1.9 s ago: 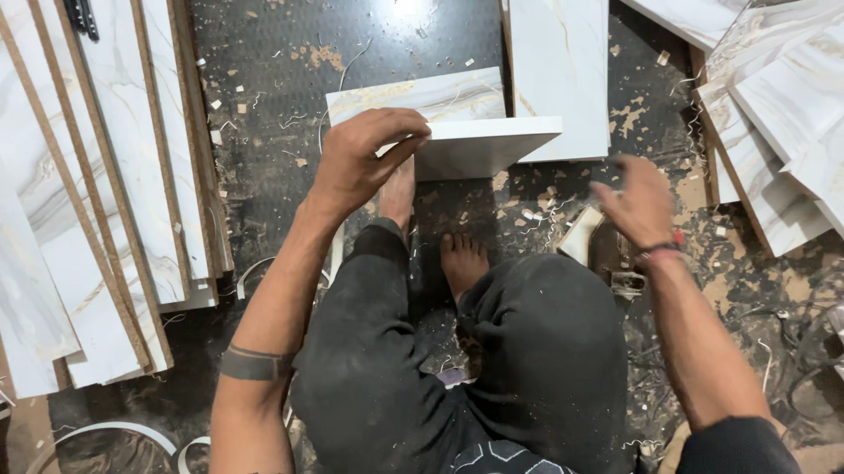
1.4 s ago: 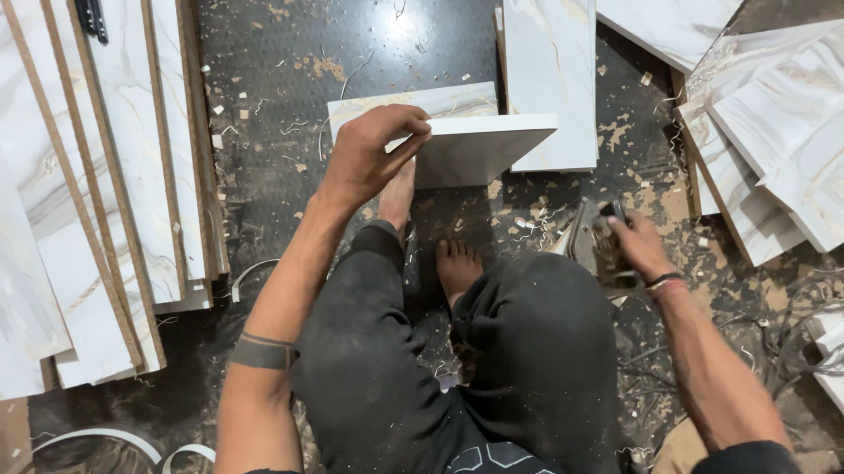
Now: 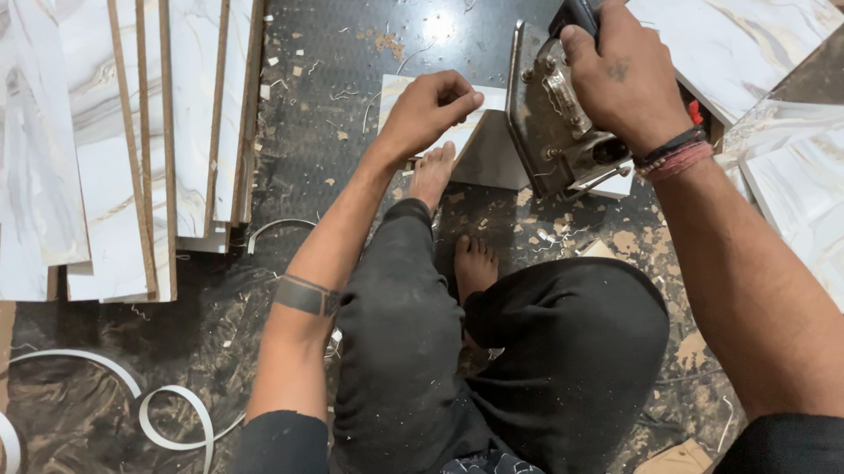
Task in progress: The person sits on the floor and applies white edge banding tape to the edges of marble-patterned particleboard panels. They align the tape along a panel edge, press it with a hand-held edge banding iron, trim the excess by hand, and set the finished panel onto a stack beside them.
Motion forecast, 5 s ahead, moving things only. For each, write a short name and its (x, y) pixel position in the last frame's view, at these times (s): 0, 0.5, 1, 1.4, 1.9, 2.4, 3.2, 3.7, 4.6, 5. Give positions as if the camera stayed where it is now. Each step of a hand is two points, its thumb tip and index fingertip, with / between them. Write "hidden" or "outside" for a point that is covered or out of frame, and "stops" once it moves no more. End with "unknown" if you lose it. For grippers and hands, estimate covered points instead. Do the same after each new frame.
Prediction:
metal iron with black handle: (564, 105) (546, 106) (537, 107) (540, 107) (555, 108) (663, 129) (622, 105) (555, 98) (653, 229) (617, 279)
marble-patterned panel: (491, 145) (488, 150) (483, 153) (489, 156) (497, 156) (529, 144) (523, 143) (501, 157) (548, 141) (549, 145)
white edge banding tape: (227, 429) (230, 423) (230, 414) (302, 223) (293, 183) stops
left hand: (477, 98)/(469, 105) (486, 105)/(474, 115) (488, 83)/(474, 80) (424, 171)/(417, 163) (492, 143)/(477, 132) (497, 146)/(494, 127) (498, 145)/(487, 135) (485, 148)/(480, 138) (506, 135)/(506, 102) (510, 139)/(507, 114)
right hand: (572, 34)/(590, 28) (559, 32)/(577, 23) (557, 34)/(575, 23) (557, 31)/(578, 22) (559, 53)/(574, 55) (691, 70)/(702, 77) (621, 58)/(649, 57) (539, 55)/(565, 37) (654, 210)/(657, 207) (620, 269)/(627, 261)

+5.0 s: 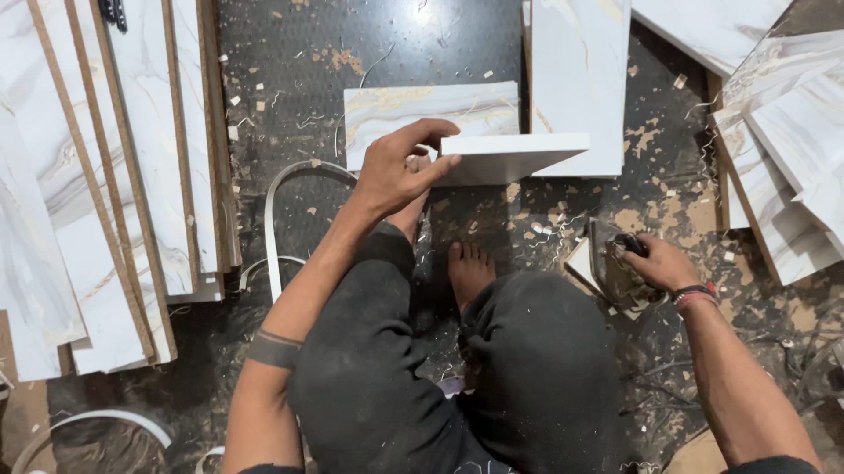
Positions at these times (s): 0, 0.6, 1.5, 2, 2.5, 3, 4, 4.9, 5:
marble-patterned panel: (504, 155) (488, 157) (484, 178) (517, 164) (527, 221) (560, 247) (576, 87) stops
white edge banding tape: (269, 217) (269, 217) (269, 217) (269, 217) (269, 217) (269, 217) (269, 217) (248, 230) (251, 221)
left hand: (457, 161)/(451, 134) (454, 157)/(450, 136) (462, 171)/(453, 159) (461, 175)/(457, 150) (465, 238)/(470, 206) (441, 229)/(472, 201) (354, 225)/(358, 202) (348, 157)/(344, 159) (335, 138)/(330, 140)
right hand: (623, 255)/(631, 244) (497, 98)/(507, 81) (420, 107)/(433, 107) (382, 118)/(390, 75) (677, 253)/(647, 240) (581, 267)/(567, 254) (614, 172)/(591, 181) (478, 174)/(511, 148) (470, 181)/(498, 152)

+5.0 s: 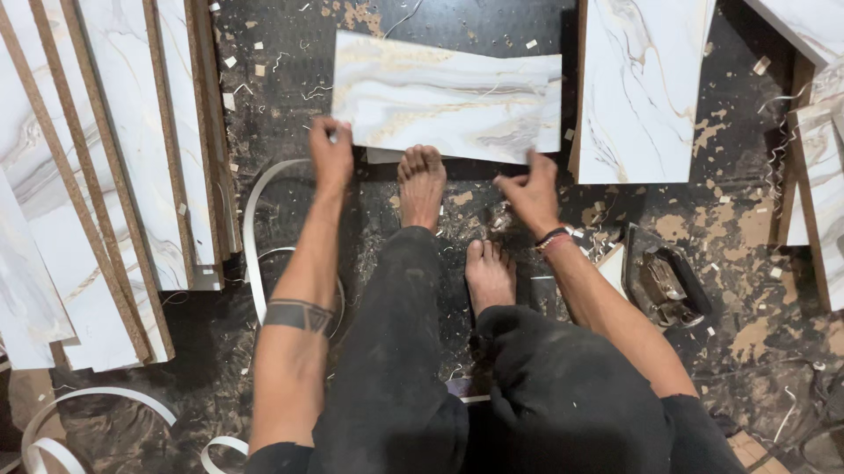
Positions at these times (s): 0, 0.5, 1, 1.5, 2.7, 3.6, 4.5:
marble-patterned panel: (442, 100) (531, 111) (544, 215) (531, 208) (527, 198) (535, 189) (567, 190)
white edge banding tape: (249, 217) (341, 312) (332, 453) (372, 387) (368, 373) outside (407, 379)
left hand: (347, 119)/(341, 120) (499, 224)/(506, 204) (422, 184)/(430, 163) (524, 198)/(533, 170) (501, 185)/(497, 180) (492, 194)/(488, 163) (591, 183)/(591, 172)
right hand: (500, 179)/(536, 145) (462, 228)/(550, 130) (616, 221)/(614, 200) (562, 234)/(598, 189) (571, 189)/(569, 173) (633, 184)/(647, 155) (708, 224)/(719, 218)

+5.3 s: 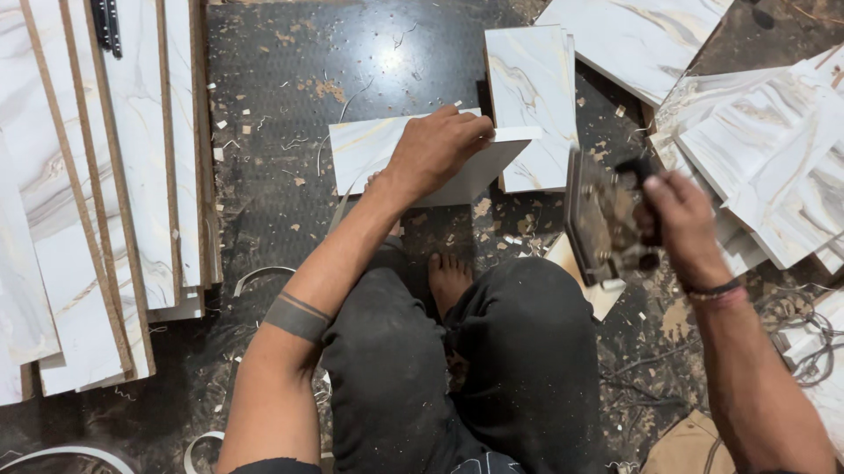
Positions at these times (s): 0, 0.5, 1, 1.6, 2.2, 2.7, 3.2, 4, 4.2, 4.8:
metal iron with black handle: (609, 217) (550, 134) (473, 123) (402, 133) (392, 137) (403, 131) (421, 127) (464, 113) (413, 125) (517, 97)
marble-patterned panel: (477, 161) (472, 167) (431, 160) (404, 166) (407, 172) (413, 173) (421, 173) (430, 158) (421, 177) (438, 154)
white edge banding tape: (338, 213) (338, 209) (311, 314) (319, 453) (317, 247) (331, 239) (247, 358) stops
left hand: (485, 142)/(483, 136) (482, 143)/(478, 137) (408, 141)/(404, 134) (388, 135)/(386, 145) (398, 136)/(391, 141) (403, 155)/(401, 134) (404, 157)/(398, 136) (404, 158)/(398, 136) (401, 161)/(398, 140) (406, 155)/(399, 135)
right hand: (652, 186)/(648, 193) (575, 79)/(587, 82) (488, 63)/(510, 57) (427, 61)/(444, 50) (426, 64)/(443, 52) (425, 66)/(448, 58) (431, 73)/(455, 59) (474, 47)/(497, 39) (410, 71)/(431, 56) (531, 35)/(544, 23)

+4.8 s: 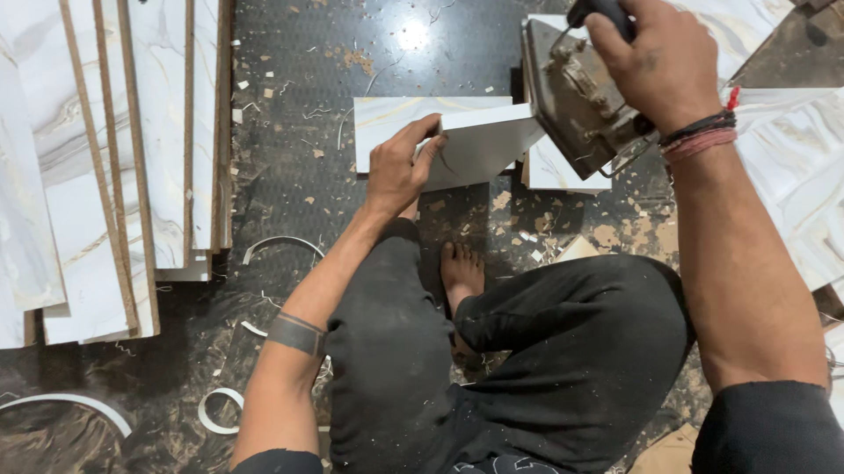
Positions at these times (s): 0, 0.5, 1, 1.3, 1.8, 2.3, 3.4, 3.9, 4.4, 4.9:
metal iron with black handle: (583, 92) (505, 106) (516, 100) (599, 97) (609, 266) (610, 273) stops
marble-patterned panel: (477, 142) (460, 155) (466, 154) (482, 141) (501, 141) (497, 140) (482, 141) (481, 147) (490, 140) (499, 143)
right hand: (598, 25)/(612, 13) (490, 41)/(518, 27) (502, 38)/(533, 23) (612, 30)/(640, 28) (604, 241)/(612, 243) (620, 149)/(623, 141) (491, 74)/(479, 70) (398, 36)/(414, 47) (546, 37)/(533, 80) (605, 66)/(576, 95)

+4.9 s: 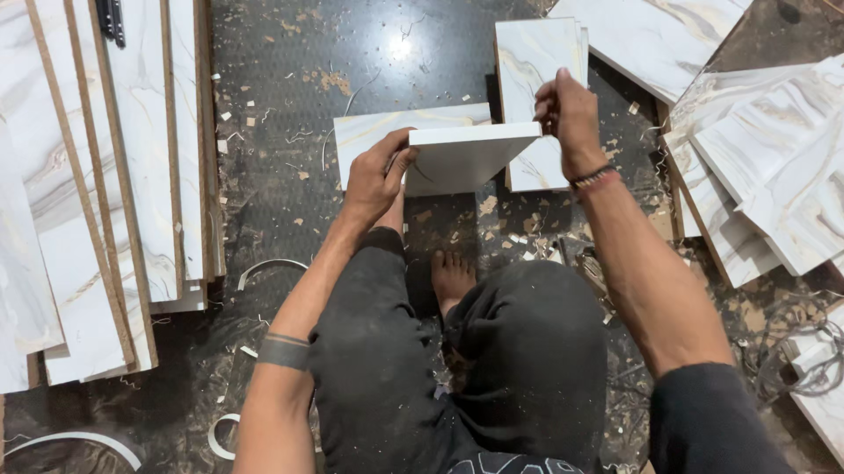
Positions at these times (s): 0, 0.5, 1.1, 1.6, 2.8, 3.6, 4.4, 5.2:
marble-patterned panel: (464, 154) (465, 156) (462, 158) (463, 157) (458, 159) (480, 198) (464, 197) (495, 192)
white edge banding tape: (248, 350) (248, 350) (248, 350) (248, 350) hidden hidden (290, 223) (312, 223)
left hand: (414, 150)/(411, 130) (414, 152)/(411, 131) (414, 154)/(411, 134) (415, 155)/(412, 135) (413, 159)/(411, 136) (404, 191)/(399, 183) (417, 194)/(422, 176) (451, 200)/(453, 195)
right hand: (561, 69)/(538, 99) (539, 125)/(552, 137) (534, 122)/(532, 130) (527, 45)/(513, 56) (481, 90)/(493, 115) (563, 206)/(562, 188) (523, 204)/(524, 191) (601, 257)/(604, 251)

